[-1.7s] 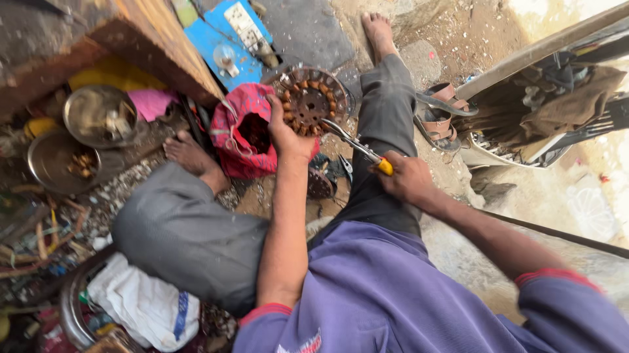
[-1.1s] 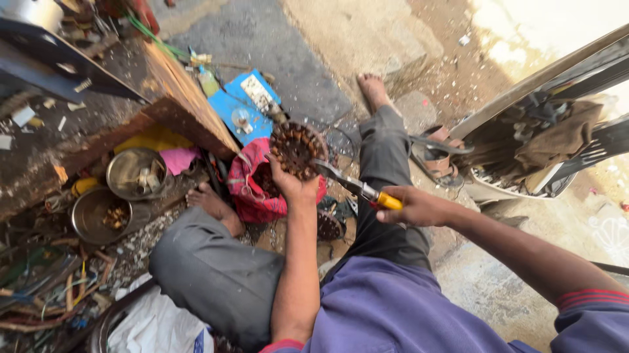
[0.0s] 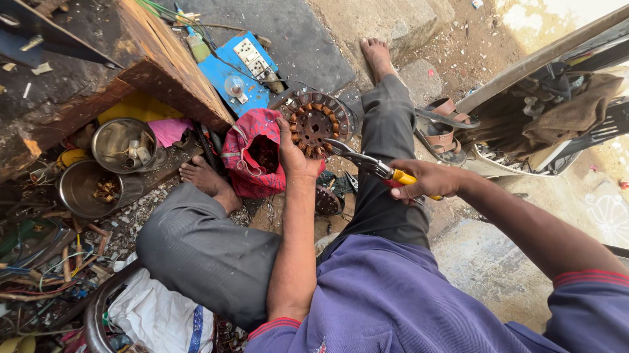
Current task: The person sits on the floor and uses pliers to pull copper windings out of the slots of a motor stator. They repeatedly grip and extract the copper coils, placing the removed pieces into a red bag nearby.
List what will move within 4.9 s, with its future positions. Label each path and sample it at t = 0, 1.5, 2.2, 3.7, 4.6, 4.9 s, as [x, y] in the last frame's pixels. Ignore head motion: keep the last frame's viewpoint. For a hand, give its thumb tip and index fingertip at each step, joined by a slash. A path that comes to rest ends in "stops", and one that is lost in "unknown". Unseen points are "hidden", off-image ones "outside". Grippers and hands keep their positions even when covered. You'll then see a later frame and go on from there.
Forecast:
round motor stator with copper windings: [314, 128] [304, 122] [301, 128] [299, 136] [281, 128] [279, 129]
yellow and red handled snips: [383, 171] [364, 158] [360, 164] [341, 164] [333, 151] [333, 151]
left hand: [279, 124]/[296, 113] [264, 115]/[284, 104] [265, 121]/[283, 115] [265, 126]/[278, 121] [237, 132]/[272, 107] [235, 131]/[268, 106]
right hand: [395, 195]/[387, 182] [378, 174]/[384, 162] [377, 183]/[386, 172] [342, 138]/[340, 141] [353, 195]/[362, 182] [359, 193]/[363, 190]

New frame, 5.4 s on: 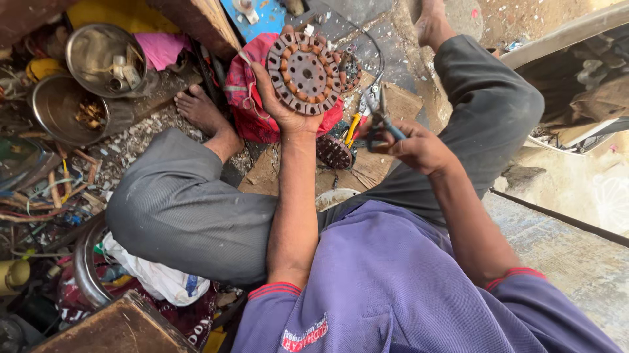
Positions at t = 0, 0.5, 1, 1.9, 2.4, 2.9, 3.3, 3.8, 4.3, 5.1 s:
round motor stator with copper windings: [305, 74] [303, 77] [298, 73] [224, 82] [246, 84] [291, 79] [287, 77] [357, 78] [220, 84] [345, 81]
blue handled needle-nose pliers: [382, 123] [349, 146] [337, 142] [346, 117] [313, 118] [352, 150] [353, 144] [497, 106] [315, 110] [431, 147]
left hand: [253, 67]/[291, 29] [261, 69]/[286, 31] [274, 66]/[282, 38] [174, 92]/[199, 58] [183, 102]/[226, 41] [244, 78]/[279, 36] [253, 79]/[280, 37] [360, 63]/[337, 39] [175, 83]/[212, 58] [304, 63]/[351, 35]
right hand: [391, 152]/[391, 144] [366, 144]/[351, 159] [346, 128]/[336, 146] [357, 129]/[364, 126] [337, 128]/[346, 125] [353, 145]/[348, 159] [354, 135]/[350, 154] [498, 96]/[478, 115] [324, 120]/[328, 120] [405, 152]/[395, 162]

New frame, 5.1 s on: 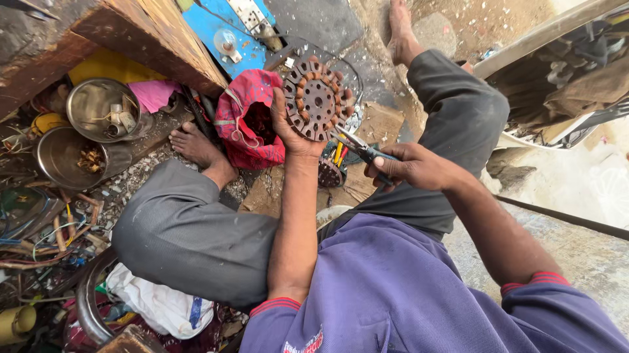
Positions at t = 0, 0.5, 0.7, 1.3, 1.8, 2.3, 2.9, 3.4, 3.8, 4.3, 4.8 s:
round motor stator with copper windings: [314, 101] [325, 106] [318, 101] [337, 103] [307, 98] [241, 95] [325, 103] [326, 101] [355, 105] [276, 98] [275, 94]
blue handled needle-nose pliers: [366, 152] [362, 144] [379, 150] [364, 140] [380, 118] [339, 123] [373, 153] [363, 138] [446, 105] [318, 122] [376, 114]
left hand: [274, 89]/[315, 60] [285, 91]/[324, 65] [277, 91]/[318, 65] [322, 91]/[337, 72] [283, 83]/[303, 72] [188, 117]/[234, 66] [277, 94]/[325, 67] [286, 94]/[326, 68] [350, 89]/[349, 77] [249, 86]/[269, 72] [220, 104]/[264, 63]
right hand: [380, 160]/[373, 171] [376, 151]/[367, 167] [389, 157]/[382, 174] [379, 146]/[379, 168] [371, 127]/[372, 128] [342, 138]/[343, 135] [385, 165]/[378, 175] [371, 148]/[366, 163] [453, 111]/[431, 127] [326, 132]/[320, 128] [375, 133]/[374, 138]

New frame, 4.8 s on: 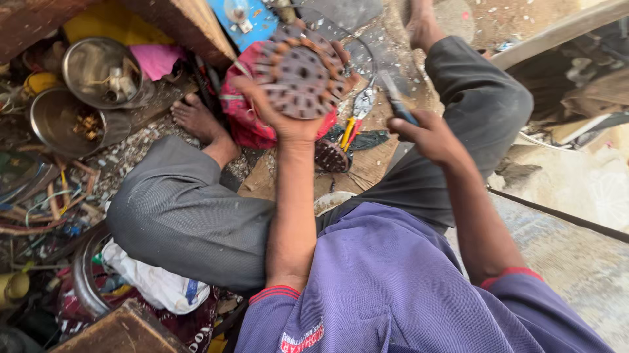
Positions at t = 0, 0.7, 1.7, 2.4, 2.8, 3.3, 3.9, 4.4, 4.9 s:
round motor stator with copper windings: [299, 75] [361, 83] [358, 101] [337, 92] [370, 91] [359, 99] [391, 118] [373, 101] [377, 98]
blue handled needle-nose pliers: [397, 103] [403, 137] [518, 72] [301, 107] [308, 110] hidden hidden hidden [375, 153]
red cloth bag: [254, 106] [254, 106] [254, 106] [254, 106] [254, 106] [254, 106] [281, 100] [281, 100] [268, 97]
left hand: [239, 81]/[291, 38] [321, 68]/[364, 46] [352, 65]/[360, 65] [333, 61]/[331, 52] [383, 81]/[355, 64] [359, 66]/[361, 57] [398, 79]/[397, 78] [353, 68]/[366, 66] [356, 72]/[380, 72]
right hand: [395, 123]/[392, 128] [416, 152]/[406, 159] [504, 71]/[498, 91] [318, 123]/[323, 93] [313, 124]/[320, 98] [334, 119]/[347, 100] [298, 138]/[307, 122] [309, 113]/[317, 103] [304, 103]/[308, 91]

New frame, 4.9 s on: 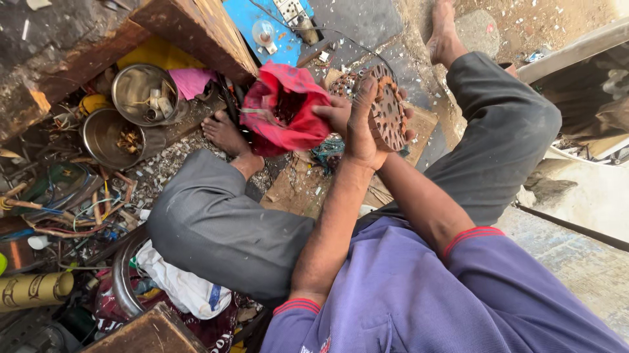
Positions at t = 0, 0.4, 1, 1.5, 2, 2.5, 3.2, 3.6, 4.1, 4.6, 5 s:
round motor stator with copper windings: [387, 110] [386, 104] [381, 109] [389, 114] [434, 121] [439, 116] [381, 97] [380, 95] [370, 96] [382, 99] [390, 106]
blue handled needle-nose pliers: [329, 153] [329, 153] [329, 153] [329, 153] [329, 153] [329, 153] [384, 149] [392, 147] [410, 152] [393, 140] [398, 141]
left hand: [366, 85]/[390, 85] [367, 82]/[390, 81] [354, 90]/[388, 84] [356, 96]/[406, 80] [364, 78]/[353, 61] [427, 111]/[395, 65] [343, 88]/[386, 65] [341, 84]/[386, 63] [341, 81]/[373, 62] [356, 88]/[384, 63] [363, 94]/[396, 75]
right hand: [319, 115]/[323, 104] [293, 129]/[302, 115] [285, 104]/[279, 93] [443, 119]/[425, 110] [489, 103]/[429, 88] [507, 93]/[434, 79] [385, 152]/[390, 149] [390, 143]/[391, 150] [416, 169]/[403, 171] [411, 147]/[407, 174] [416, 152]/[413, 175]

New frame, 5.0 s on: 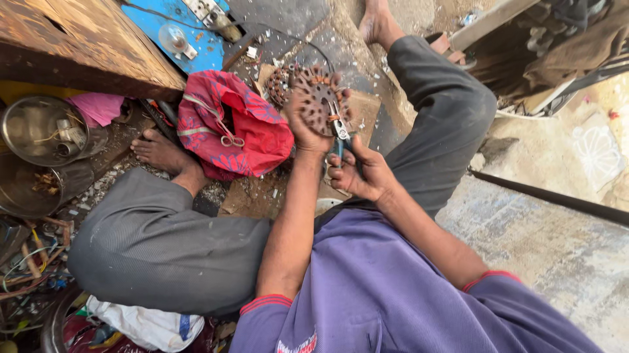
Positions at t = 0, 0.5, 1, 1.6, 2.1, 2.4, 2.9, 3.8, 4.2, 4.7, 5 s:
round motor stator with copper windings: [319, 100] [319, 107] [337, 122] [339, 118] [312, 105] [312, 103] [314, 103] [336, 113] [353, 128] [337, 129] [355, 121]
blue handled needle-nose pliers: [340, 132] [399, 93] [245, 123] [366, 105] [366, 139] [363, 143] [356, 134] [388, 103] [283, 122] [331, 109] [389, 94]
left hand: [287, 92]/[319, 65] [339, 109]/[317, 95] [354, 124]/[337, 116] [323, 97]/[346, 90] [277, 91]/[309, 76] [282, 91]/[314, 74] [280, 91]/[311, 73] [343, 100]/[335, 95] [354, 123]/[350, 123] [324, 102]/[339, 106] [360, 96]/[355, 91]
right hand: [359, 141]/[359, 165] [392, 110]/[393, 119] [260, 127]/[267, 119] [368, 127]/[357, 110] [381, 150]/[379, 157] [374, 150]/[369, 161] [367, 141]/[364, 152] [383, 114]/[391, 113] [307, 130]/[308, 125] [336, 118]/[329, 112] [379, 103]/[367, 103]

